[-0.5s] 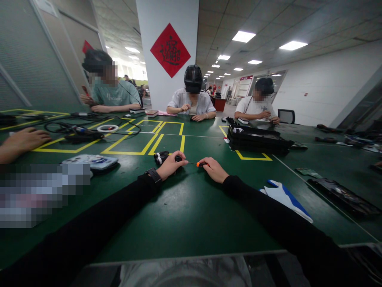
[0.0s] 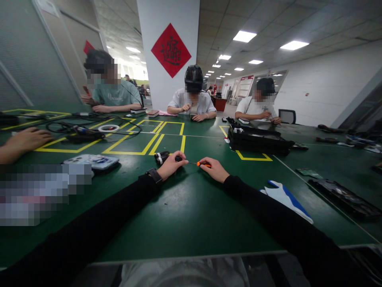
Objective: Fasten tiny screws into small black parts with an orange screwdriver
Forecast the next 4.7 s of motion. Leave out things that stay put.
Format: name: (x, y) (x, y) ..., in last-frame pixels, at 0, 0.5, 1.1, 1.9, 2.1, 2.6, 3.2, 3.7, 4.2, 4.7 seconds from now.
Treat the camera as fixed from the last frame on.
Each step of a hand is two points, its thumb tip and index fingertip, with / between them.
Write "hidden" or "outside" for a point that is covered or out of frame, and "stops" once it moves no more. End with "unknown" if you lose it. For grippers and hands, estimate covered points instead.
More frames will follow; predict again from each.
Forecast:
small black part: (178, 159) (179, 159) (179, 159) (178, 159) (179, 160) (180, 160) (177, 156) (188, 154) (238, 148) (277, 161)
left hand: (188, 162)/(186, 159) (189, 162)/(186, 160) (189, 165)/(186, 159) (188, 161)/(185, 160) (190, 163)/(186, 160) (187, 169)/(188, 160) (186, 155)/(185, 150) (184, 144)/(194, 144) (185, 171)/(188, 166) (186, 170)/(185, 169)
right hand: (202, 166)/(199, 164) (206, 165)/(200, 165) (202, 168)/(201, 164) (204, 167)/(203, 163) (203, 166)/(203, 163) (202, 168)/(203, 166) (191, 171)/(191, 160) (186, 163)/(185, 150) (237, 154)/(238, 145) (274, 163)/(276, 158)

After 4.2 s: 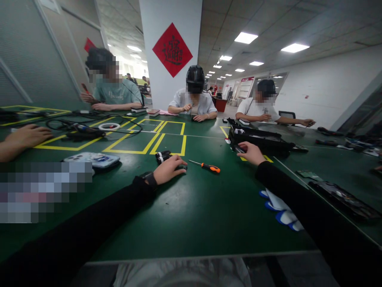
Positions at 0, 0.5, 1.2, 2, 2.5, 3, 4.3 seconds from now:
small black part: (240, 149) (279, 162) (280, 162) (283, 163) (283, 163) hidden (278, 161)
left hand: (187, 171)/(190, 165) (187, 169)/(186, 169) (202, 168)/(202, 162) (198, 161)/(197, 163) (196, 159)/(199, 162) (199, 160)/(203, 165) (197, 160)/(202, 165)
right hand: (239, 155)/(240, 146) (275, 165)/(277, 159) (244, 157)/(240, 152) (200, 161)/(198, 162) (198, 160)/(197, 160) (276, 154)/(276, 153) (281, 160)/(280, 159)

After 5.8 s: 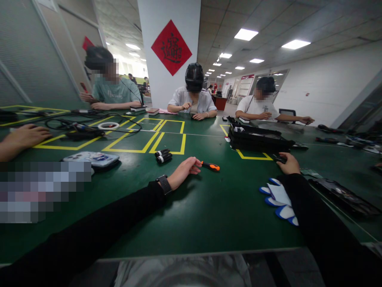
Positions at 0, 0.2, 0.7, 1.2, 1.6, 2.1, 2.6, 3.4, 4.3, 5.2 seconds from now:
small black part with white ring: (165, 157) (165, 157) (167, 158) (170, 158) (172, 158) (180, 157) stops
left hand: (195, 158)/(201, 164) (195, 158)/(201, 164) (186, 162)/(184, 159) (173, 159)/(170, 155) (177, 163)/(173, 159) (185, 158)/(183, 155) (191, 161)/(190, 157) (189, 161)/(189, 158) (190, 164)/(190, 160) (188, 162)/(188, 157)
right hand: (279, 162)/(281, 154) (280, 163)/(281, 153) (279, 145)/(281, 141) (200, 167)/(201, 161) (201, 166)/(202, 166) (197, 168)/(196, 164) (200, 166)/(198, 164) (202, 167)/(201, 164) (205, 163)/(204, 168) (202, 168)/(203, 169)

